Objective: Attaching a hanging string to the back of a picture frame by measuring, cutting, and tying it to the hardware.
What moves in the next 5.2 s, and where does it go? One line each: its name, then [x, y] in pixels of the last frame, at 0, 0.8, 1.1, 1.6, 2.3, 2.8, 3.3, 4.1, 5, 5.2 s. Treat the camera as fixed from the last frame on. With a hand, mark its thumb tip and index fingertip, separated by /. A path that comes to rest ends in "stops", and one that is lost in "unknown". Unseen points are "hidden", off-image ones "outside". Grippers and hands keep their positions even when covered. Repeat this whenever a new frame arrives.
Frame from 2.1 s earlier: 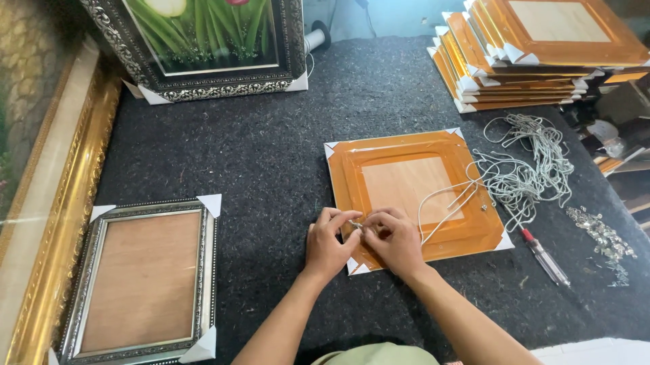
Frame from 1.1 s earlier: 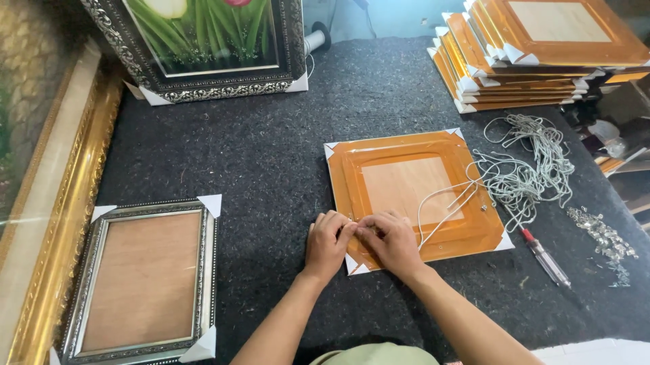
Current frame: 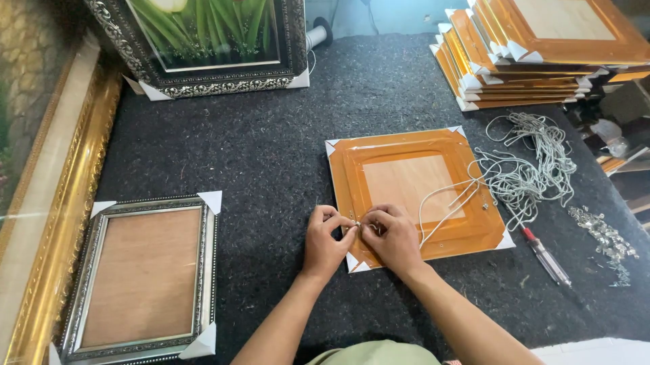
length of white hanging string: [428, 236] [428, 236] [428, 236] [428, 236] [384, 224] [398, 221] [447, 218] [454, 220] [502, 210] [496, 216]
left hand: [355, 229]/[353, 227] [353, 223]/[356, 221] [354, 224]/[355, 220] [348, 226]/[349, 211] [317, 208]/[321, 207] [348, 213]/[358, 208] [436, 216]/[438, 220] [451, 218]/[431, 210] [401, 238]/[362, 201] [396, 237]/[357, 201]
right hand: [364, 228]/[364, 224] [362, 227]/[363, 221] [361, 228]/[360, 221] [361, 229]/[361, 221] [447, 192]/[441, 182] [452, 215]/[455, 204] [465, 202]/[455, 210] [465, 213]/[457, 213] [648, 149]/[637, 164] [638, 163]/[630, 175]

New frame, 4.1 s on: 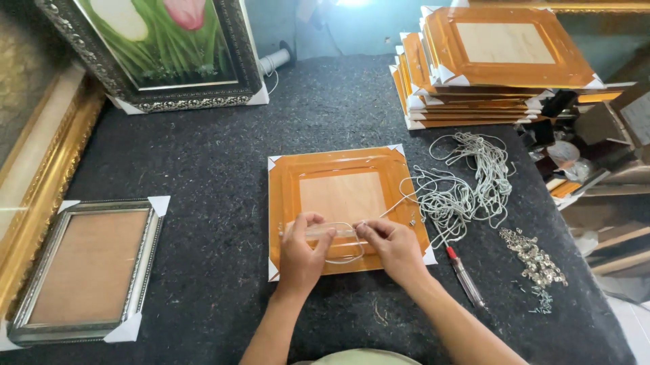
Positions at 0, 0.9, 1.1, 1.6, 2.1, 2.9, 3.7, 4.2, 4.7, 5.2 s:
length of white hanging string: [345, 233] [374, 226] [381, 232] [383, 227] [379, 238] [369, 270] stops
left hand: [337, 231]/[323, 222] [301, 248]/[276, 212] [300, 246]/[272, 211] [282, 234]/[287, 239] [276, 221]/[270, 206] [415, 225]/[420, 223] [415, 220]/[419, 219] [415, 221]/[415, 217] [410, 221]/[414, 217] [410, 221]/[413, 218]
right hand: [357, 227]/[355, 227] [489, 175]/[482, 188] [495, 187]/[490, 199] [494, 179]/[486, 183] [480, 214]/[466, 199] [451, 237]/[445, 236] [456, 229]/[449, 227] [421, 225]/[424, 220] [414, 228]/[418, 222] [418, 228]/[418, 230]

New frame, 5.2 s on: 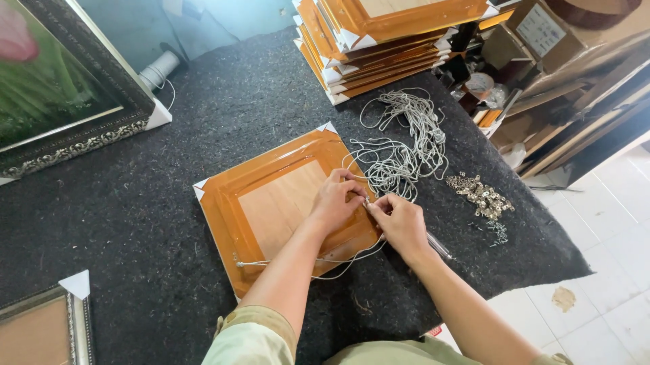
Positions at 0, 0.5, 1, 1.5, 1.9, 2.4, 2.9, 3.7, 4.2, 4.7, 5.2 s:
left hand: [362, 200]/[364, 197] [361, 202]/[362, 198] [363, 203]/[362, 198] [356, 197]/[361, 198] [370, 199]/[365, 196] [358, 184]/[354, 183] [370, 203]/[369, 193] [361, 198]/[362, 193] [362, 194]/[361, 192] [364, 199]/[364, 200] [374, 193]/[371, 192]
right hand: [371, 208]/[372, 210] [366, 209]/[374, 213] [367, 209]/[372, 211] [368, 207]/[373, 208] [365, 208]/[375, 207] [361, 220]/[364, 216] [377, 205]/[377, 200] [364, 209]/[373, 196] [364, 203]/[373, 193] [359, 209]/[378, 201] [370, 198]/[367, 194]

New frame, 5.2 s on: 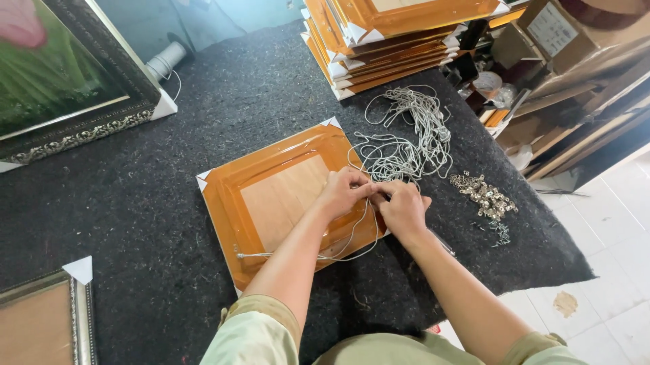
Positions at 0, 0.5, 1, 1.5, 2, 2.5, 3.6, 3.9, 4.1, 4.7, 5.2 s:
orange-taped picture frame: [292, 203] [292, 203] [292, 203] [292, 203] [292, 203] [292, 203] [292, 203] [292, 203] [301, 212] stops
length of white hanging string: [335, 258] [312, 228] [307, 241] [304, 240] [306, 237] [310, 235] [308, 239] [303, 241] [299, 242] [299, 232] [304, 248]
left hand: [377, 189]/[375, 188] [356, 198]/[346, 180] [356, 245]/[351, 226] [354, 228]/[354, 227] [357, 216]/[349, 208] [362, 208]/[357, 199] [369, 252]/[361, 234] [352, 243]/[353, 226] [347, 226]/[349, 219] [351, 215]/[353, 215] [358, 225]/[357, 217]
right hand: [374, 194]/[370, 190] [395, 178]/[394, 178] [367, 210]/[375, 199] [364, 231]/[353, 224] [372, 223]/[357, 193] [372, 215]/[369, 188] [381, 184]/[380, 180] [365, 196]/[362, 204] [367, 216]/[356, 207] [362, 221]/[355, 217] [362, 220]/[355, 216]

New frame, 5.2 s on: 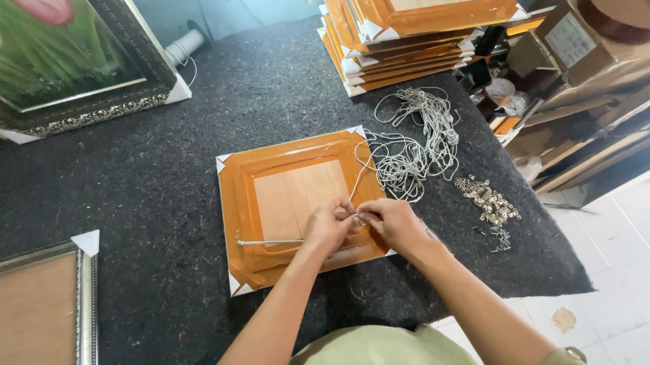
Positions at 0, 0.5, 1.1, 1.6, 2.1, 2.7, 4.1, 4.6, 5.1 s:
left hand: [357, 222]/[357, 214] [365, 206]/[355, 204] [364, 212]/[358, 203] [374, 215]/[378, 208] [374, 209]/[374, 205] [367, 212]/[366, 209] [362, 225]/[364, 222] [368, 217]/[366, 217] [369, 218]/[370, 211]
right hand: [362, 217]/[356, 213] [373, 230]/[363, 206] [369, 216]/[373, 205] [382, 212]/[390, 210] [376, 216]/[372, 206] [385, 205]/[383, 202] [372, 220]/[368, 219] [375, 219]/[366, 213] [380, 216]/[373, 197]

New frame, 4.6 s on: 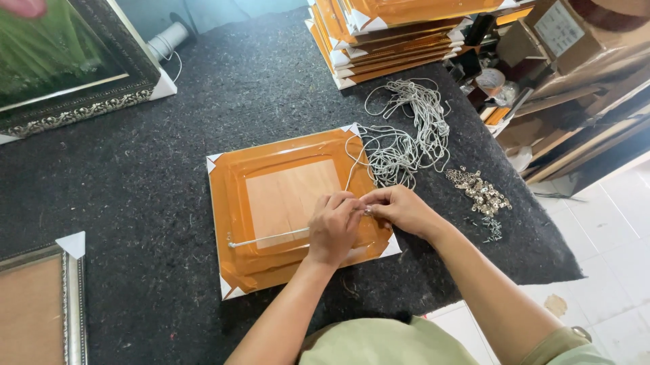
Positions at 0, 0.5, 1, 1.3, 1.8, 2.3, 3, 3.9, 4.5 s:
right hand: [368, 212]/[359, 207] [373, 210]/[365, 190] [376, 217]/[365, 199] [374, 201]/[362, 191] [365, 208]/[362, 194] [364, 213]/[360, 209] [369, 211]/[364, 203] [367, 205]/[361, 196] [366, 212]/[371, 201]

